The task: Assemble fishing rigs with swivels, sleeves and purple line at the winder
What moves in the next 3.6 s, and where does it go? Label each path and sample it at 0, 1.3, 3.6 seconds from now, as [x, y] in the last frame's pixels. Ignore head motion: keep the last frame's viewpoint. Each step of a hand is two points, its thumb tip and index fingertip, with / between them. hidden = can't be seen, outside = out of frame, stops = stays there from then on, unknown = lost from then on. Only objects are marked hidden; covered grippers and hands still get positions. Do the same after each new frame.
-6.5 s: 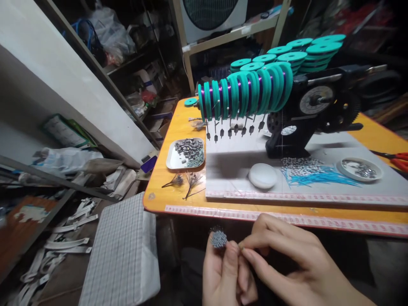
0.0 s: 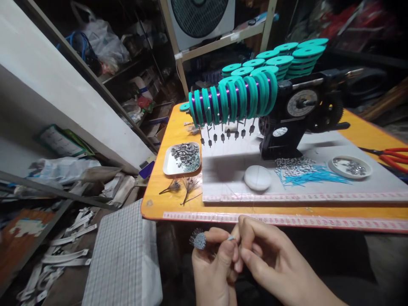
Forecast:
grey-blue bead bundle on wires: [200, 241] [211, 271] hidden
small metal swivel: [231, 239] [239, 244] hidden
left hand: [233, 237]/[228, 242] [238, 246]/[237, 252] unknown
right hand: [234, 247]/[248, 265] [238, 242]/[239, 255] [229, 219]/[232, 234]

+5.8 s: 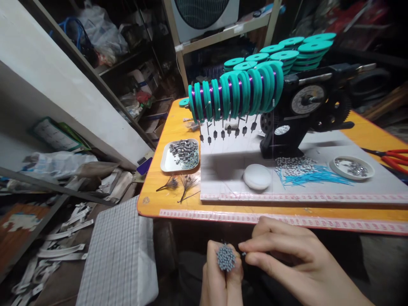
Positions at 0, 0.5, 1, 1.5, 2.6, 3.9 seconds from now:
grey-blue bead bundle on wires: hidden [152, 241] hidden hidden [215, 246] [228, 249]
right hand: [246, 252]/[239, 255] [263, 248]/[272, 263] [238, 239]/[225, 242] [241, 245]/[235, 254] [240, 247]/[241, 261] [242, 243]/[237, 253]

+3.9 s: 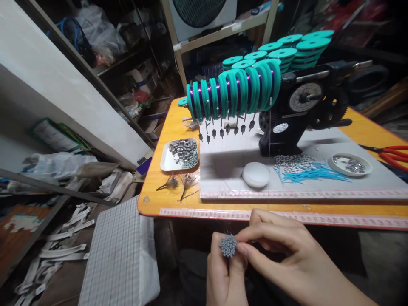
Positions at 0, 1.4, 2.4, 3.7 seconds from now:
grey-blue bead bundle on wires: [228, 247] [216, 248] [227, 243] hidden
left hand: [235, 245]/[229, 239] [223, 242]/[225, 249] [234, 243]/[228, 242] unknown

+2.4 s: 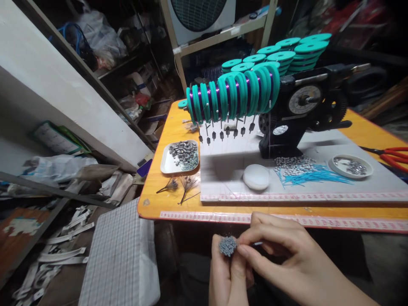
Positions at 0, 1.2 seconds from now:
right hand: [239, 240]/[238, 256] [246, 251]/[236, 257]

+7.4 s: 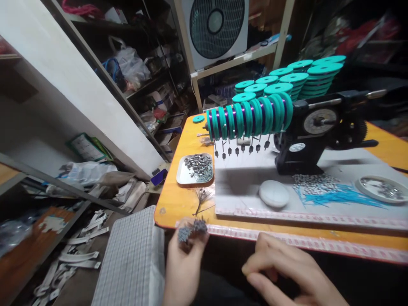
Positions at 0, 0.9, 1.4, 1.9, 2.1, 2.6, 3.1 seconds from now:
grey-blue bead bundle on wires: [184, 235] [223, 263] [237, 272] [231, 264] [228, 261] [222, 258] [223, 260]
dark bead bundle on wires: [200, 228] [237, 259] [250, 274] [247, 263] [243, 259] [235, 256] [237, 262]
thin purple fishing line: hidden hidden [280, 212] [275, 201] [275, 200] hidden hidden
left hand: [202, 226]/[199, 230] [254, 260]/[256, 279] [269, 273]/[265, 277] [271, 267]/[268, 285] [268, 261]/[264, 282] [259, 255]/[256, 266] [258, 257]/[259, 275]

